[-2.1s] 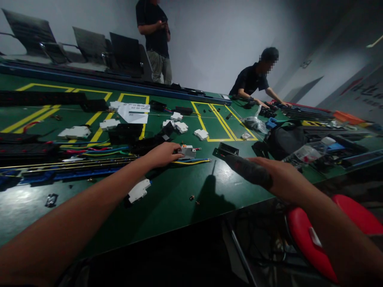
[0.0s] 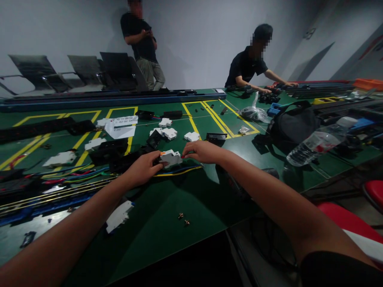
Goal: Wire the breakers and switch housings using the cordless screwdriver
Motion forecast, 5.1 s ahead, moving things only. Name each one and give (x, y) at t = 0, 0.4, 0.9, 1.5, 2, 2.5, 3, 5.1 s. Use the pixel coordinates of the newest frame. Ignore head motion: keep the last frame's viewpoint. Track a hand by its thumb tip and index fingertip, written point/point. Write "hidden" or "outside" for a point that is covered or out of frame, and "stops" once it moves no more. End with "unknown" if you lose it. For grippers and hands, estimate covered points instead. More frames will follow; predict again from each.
white circuit breaker with red wire: (171, 159) (178, 160) stops
black cordless screwdriver: (248, 184) (248, 184) (248, 184) (238, 180) (233, 176) (188, 135) (152, 127) (155, 126)
left hand: (167, 164)/(164, 163) (183, 164)/(180, 159) (182, 164)/(183, 164) (183, 165)/(182, 165) (183, 165)/(182, 164) (182, 165)/(182, 164) (183, 164)/(181, 166) (184, 165)/(180, 166)
right hand: (187, 157)/(183, 159) (191, 162)/(187, 160) (190, 161)/(187, 158) (264, 186)/(245, 169) (250, 180)/(237, 153) (205, 152)/(212, 147) (181, 142)/(193, 137) (174, 142)/(184, 135)

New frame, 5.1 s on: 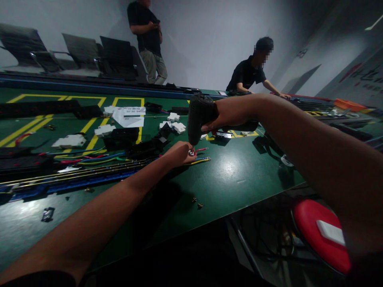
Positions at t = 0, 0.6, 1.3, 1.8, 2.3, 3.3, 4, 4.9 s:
white circuit breaker with red wire: (191, 153) (191, 153) (190, 150) (185, 152) (185, 151) (185, 152) (184, 152) (183, 156)
black cordless screwdriver: (205, 114) (212, 115) (265, 103) (256, 174) (244, 170) (235, 175) stops
black switch housing: (165, 132) (165, 132) (165, 132) (165, 132) (165, 132) (162, 134) (191, 139) (182, 146)
left hand: (196, 156)/(191, 157) (196, 156)/(191, 158) (194, 155)/(194, 148) (182, 159)/(182, 150) (182, 158)/(181, 151) (177, 159)/(179, 153) (178, 158)/(177, 154) (175, 160)/(172, 158)
right hand: (204, 132)/(207, 127) (206, 135)/(206, 128) (234, 129)/(231, 123) (263, 179)/(248, 163) (256, 173)/(243, 159) (159, 137)/(162, 135) (197, 136)/(192, 132) (188, 143)/(179, 139)

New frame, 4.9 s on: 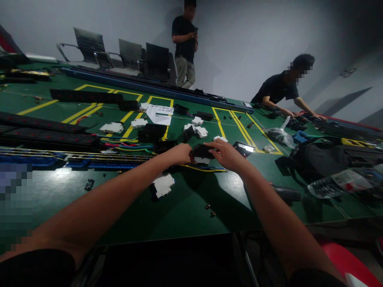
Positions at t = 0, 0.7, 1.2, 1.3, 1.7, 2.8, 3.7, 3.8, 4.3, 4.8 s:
white circuit breaker with red wire: (202, 160) (197, 161) (198, 158) (197, 158) (197, 157) (197, 154) (201, 150) (202, 150) (205, 150) (205, 148)
left hand: (194, 163)/(191, 160) (194, 160)/(197, 148) (168, 109)/(168, 105) (122, 69)/(128, 72) (92, 71)/(94, 80) (136, 125)/(137, 128) (196, 149)/(196, 147) (196, 151)/(197, 148) (201, 154)/(201, 152) (201, 151)/(200, 150)
right hand: (211, 150)/(203, 144) (204, 163)/(203, 143) (205, 160)/(201, 145) (205, 159)/(201, 147) (205, 159)/(202, 146) (204, 156)/(203, 142) (203, 150)/(205, 143) stops

